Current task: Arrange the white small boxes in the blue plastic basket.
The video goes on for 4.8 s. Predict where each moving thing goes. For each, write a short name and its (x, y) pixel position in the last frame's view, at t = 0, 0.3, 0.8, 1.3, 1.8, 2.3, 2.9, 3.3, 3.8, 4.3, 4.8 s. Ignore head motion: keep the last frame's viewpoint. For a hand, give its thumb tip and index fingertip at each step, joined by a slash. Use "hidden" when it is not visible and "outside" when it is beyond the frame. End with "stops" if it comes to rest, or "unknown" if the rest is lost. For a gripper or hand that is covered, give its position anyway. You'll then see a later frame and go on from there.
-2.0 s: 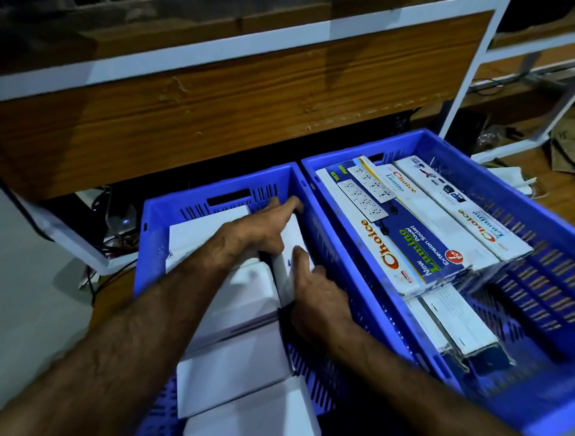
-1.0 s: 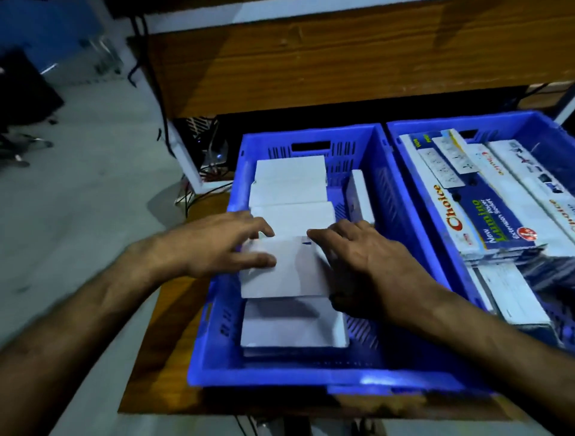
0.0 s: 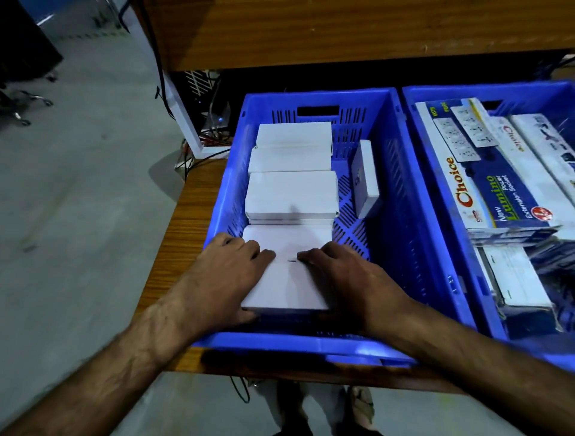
small white cardboard box: (286, 284) (288, 284) (288, 284) (288, 284) (288, 284) (288, 284) (288, 284) (288, 284) (288, 284) (296, 294) (297, 290)
small white cardboard box: (364, 178) (364, 178) (364, 178) (367, 175) (371, 153) (320, 179) (289, 226) (291, 234) (297, 234) (294, 230) (294, 230)
left hand: (264, 315)/(270, 249) (294, 290)/(298, 220) (357, 159)/(371, 132) (355, 169)/(375, 149) (367, 135)/(381, 133) (298, 186)/(307, 147) (267, 255)/(274, 213) (265, 253)/(271, 222) (274, 252)/(272, 228) (285, 328)/(298, 264) (269, 319)/(292, 218)
right hand: (309, 317)/(297, 245) (308, 272)/(328, 216) (353, 201)/(376, 166) (361, 194)/(363, 182) (375, 179)/(385, 155) (351, 211)/(353, 156) (335, 248)/(315, 199) (319, 253)/(317, 212) (323, 260)/(334, 227) (330, 330)/(339, 266) (327, 315)/(341, 224)

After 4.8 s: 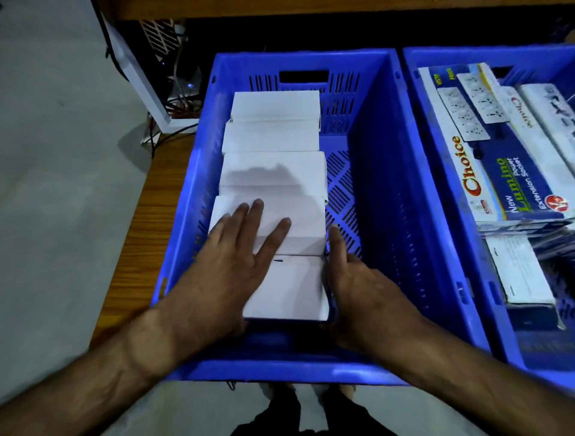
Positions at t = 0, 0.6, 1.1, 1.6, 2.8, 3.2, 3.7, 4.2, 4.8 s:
small white cardboard box: (283, 288) (271, 284) stops
left hand: (251, 326)/(275, 211) (310, 195)/(301, 144) (309, 119)/(299, 95) (309, 119)/(302, 94) (307, 229)/(298, 165) (305, 247)/(289, 184) (284, 323)/(293, 226) (309, 300)/(307, 209) (414, 435)/(365, 342)
right hand: (317, 320)/(333, 217) (308, 207)/(341, 164) (315, 105)/(329, 115) (309, 107)/(302, 119) (304, 165)/(318, 172) (298, 182)/(306, 188) (292, 227)/(292, 237) (307, 221)/(332, 214) (565, 416)/outside

